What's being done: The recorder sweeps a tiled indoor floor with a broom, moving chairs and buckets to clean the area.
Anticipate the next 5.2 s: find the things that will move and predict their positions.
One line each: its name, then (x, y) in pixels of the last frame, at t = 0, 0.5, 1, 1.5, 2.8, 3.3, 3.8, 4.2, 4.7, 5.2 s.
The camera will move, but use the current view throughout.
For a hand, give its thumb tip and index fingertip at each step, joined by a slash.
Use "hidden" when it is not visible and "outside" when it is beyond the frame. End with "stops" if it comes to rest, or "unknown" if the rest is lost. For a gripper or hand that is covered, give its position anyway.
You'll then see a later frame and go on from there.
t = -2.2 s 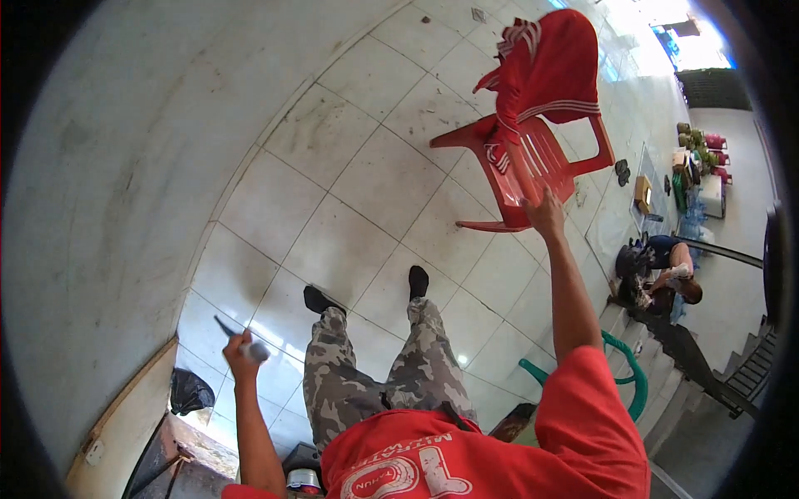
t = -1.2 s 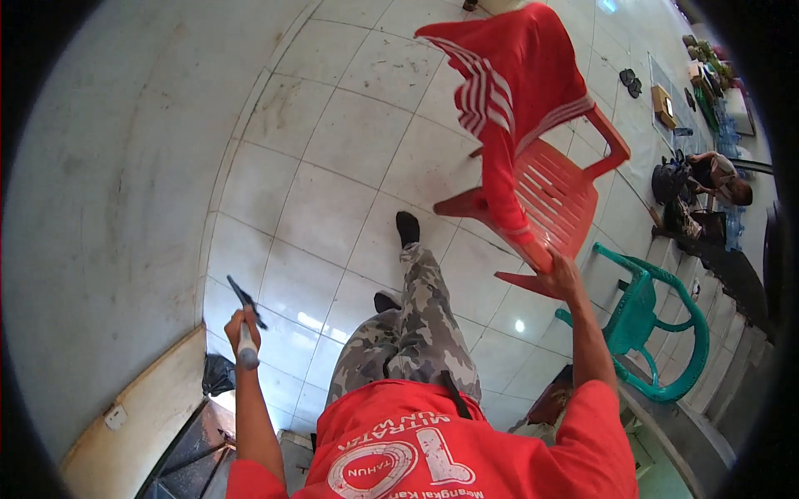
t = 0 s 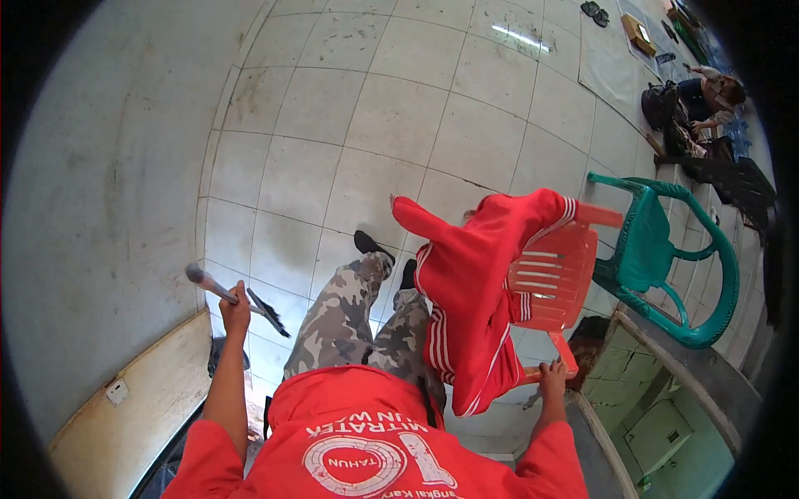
broom with grey handle and black bristles: (240, 301) (220, 287) (292, 245) (419, 132) (529, 35) (534, 39) (563, 71) (555, 33) outside (589, 25)
red plastic chair with draped red jacket: (524, 281) (531, 299) (503, 339) stops
left hand: (236, 283)/(241, 302) (214, 265)/(224, 284) (301, 227)/(303, 243) (434, 141)/(431, 150) (542, 39)/(540, 45) (546, 44)/(546, 48) (573, 74)/(570, 87) (552, 36)/(538, 37) outside (581, 33)/(584, 40)
right hand: (541, 373)/(541, 363) (612, 255)/(612, 259) (533, 36)/(548, 55) (491, 63)/(479, 66) (613, 10)/(602, 8) (600, 9)/(591, 6) (638, 42)/(635, 46) outside/(595, 2) outside (621, 1)/(620, 6)

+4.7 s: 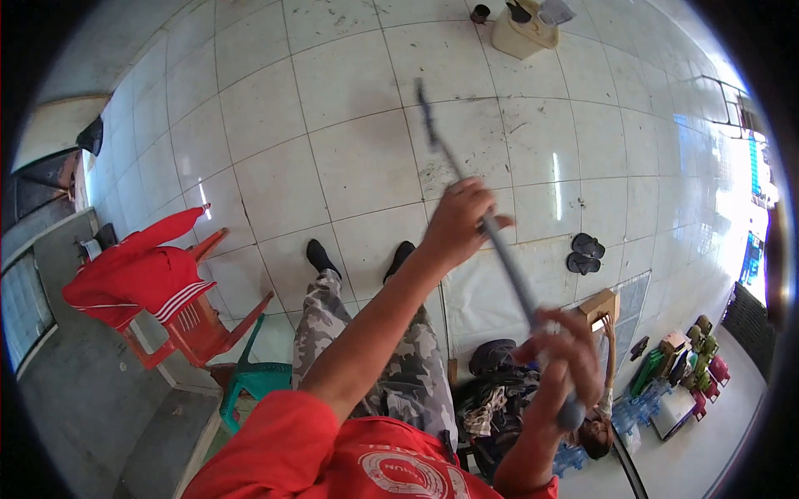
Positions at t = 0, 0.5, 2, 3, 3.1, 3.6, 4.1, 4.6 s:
broom with grey handle and black bristles: (472, 200) (430, 240) (566, 247) (625, 198) (619, 203) (566, 160) (657, 141) (561, 107)
left hand: (506, 220)/(486, 208) (449, 231)/(437, 238) (582, 238)/(566, 244) (629, 211)/(617, 209) (625, 226)/(612, 220) (557, 168)/(545, 173) (658, 163)/(647, 159) (544, 120)/(536, 123)
right hand: (558, 348)/(538, 331) (509, 296)/(495, 293) (621, 324)/(611, 326) (683, 271)/(672, 272) (693, 303)/(679, 303) (653, 194)/(639, 200) (726, 208)/(716, 212) (646, 134)/(634, 140)

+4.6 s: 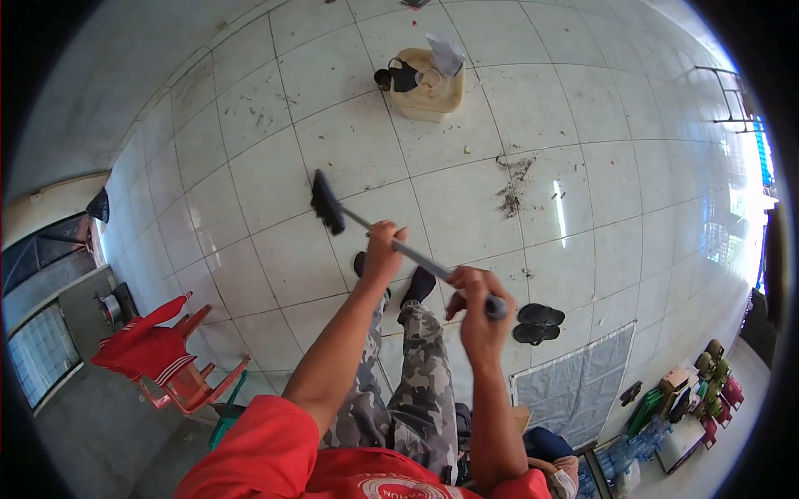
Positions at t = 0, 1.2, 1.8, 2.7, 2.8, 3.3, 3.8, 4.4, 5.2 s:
broom with grey handle and black bristles: (390, 241) (391, 90) (371, 132) (248, 298) (254, 322) (284, 368) (296, 376) (262, 364) (278, 415)
beige plastic bucket topped with mask and paper: (424, 85) (434, 96) (445, 117) (262, 250) (260, 278) (276, 336) (280, 346) (251, 339) (263, 350)
left hand: (409, 233)/(397, 241) (404, 84)/(391, 97) (401, 109)/(397, 111) (242, 289)/(251, 292) (244, 312)/(257, 315) (279, 355)/(293, 361) (289, 365)/(302, 370) (257, 357)/(271, 360) (267, 410)/(270, 407)
right hand: (483, 277)/(464, 286) (464, 101)/(468, 108) (489, 129)/(487, 128) (292, 223)/(293, 209) (282, 249)/(279, 239) (275, 309)/(277, 305) (277, 329)/(279, 325) (250, 319)/(254, 315) (85, 338)/(89, 330)

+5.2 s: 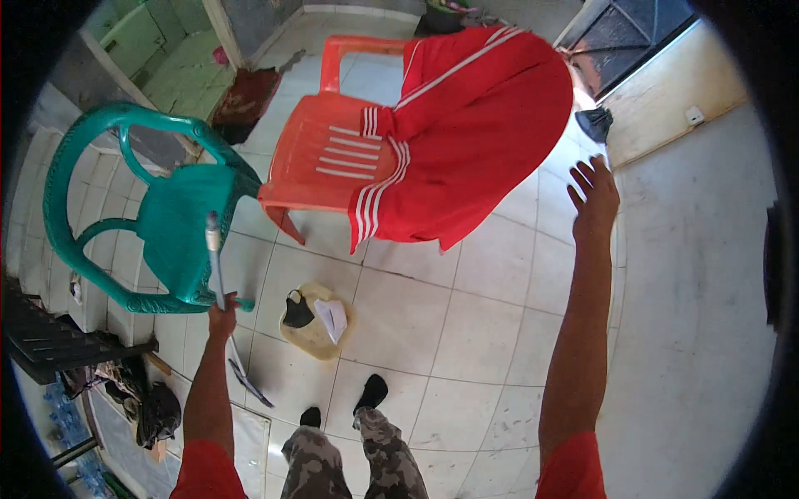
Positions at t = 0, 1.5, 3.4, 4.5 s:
broom with grey handle and black bristles: (225, 312) (216, 298) outside (526, 448)
red plastic chair with draped red jacket: (387, 150) (479, 216) (529, 217) (529, 217)
left hand: (236, 294)/(238, 293) (249, 281)/(249, 271) outside (503, 480)/(498, 470)
right hand: (601, 163)/(589, 161) (464, 286)/(463, 289) unknown

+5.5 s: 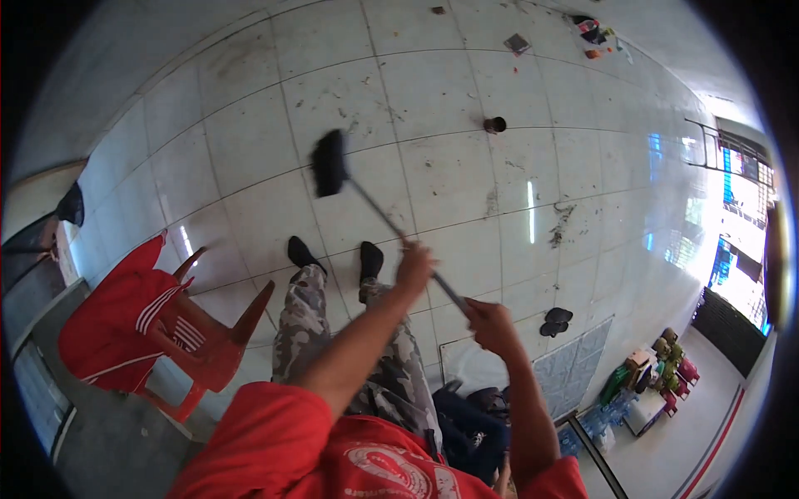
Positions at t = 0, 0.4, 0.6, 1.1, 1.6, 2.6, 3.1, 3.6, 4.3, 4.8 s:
broom with grey handle and black bristles: (393, 228) (420, 249) (376, 233) (529, 242) (378, 275) (461, 288) (590, 279) (413, 337) (510, 281) (469, 238)
left hand: (427, 264)/(431, 264) (460, 327)/(452, 313) (401, 302)/(402, 277) (280, 340)/(262, 325) (307, 388)/(290, 376) (369, 455)/(355, 448) (396, 432)/(381, 426) (389, 453)/(375, 448) (443, 329)/(423, 315) (510, 165)/(501, 138)
right hand: (469, 309)/(463, 302) (480, 392)/(482, 366) (432, 323)/(430, 307) (576, 328)/(578, 313) (463, 311)/(463, 306) (530, 323)/(521, 311) (638, 343)/(635, 329) (487, 347)/(477, 338) (574, 340)/(568, 326) (535, 279)/(531, 275)

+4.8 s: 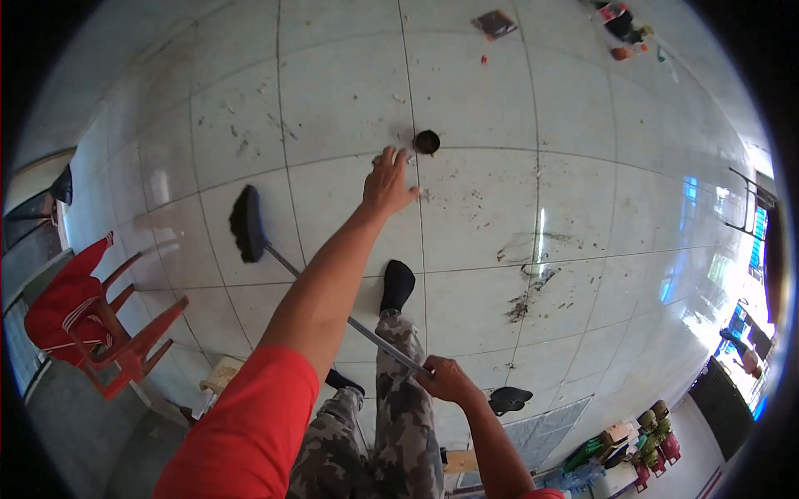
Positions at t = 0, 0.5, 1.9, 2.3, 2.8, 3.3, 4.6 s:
broom with grey handle and black bristles: (327, 301) (365, 280) (364, 177) (522, 214) (186, 178) (487, 134) (204, 328)
small dark cup: (427, 142) (426, 140) (267, 309) (261, 309) (272, 310) (279, 308) (221, 355)
left hand: (415, 191)/(402, 148) (428, 152)/(423, 129) (279, 320)/(255, 308) (277, 315)/(253, 307) (285, 316)/(264, 311) (296, 313)/(274, 308) (255, 402)/(239, 401)
right hand: (418, 374)/(419, 364) (463, 354)/(453, 336) (507, 285)/(495, 258) (606, 396)/(615, 369) (252, 177)/(248, 167) (648, 351)/(648, 310) (275, 343)/(261, 323)

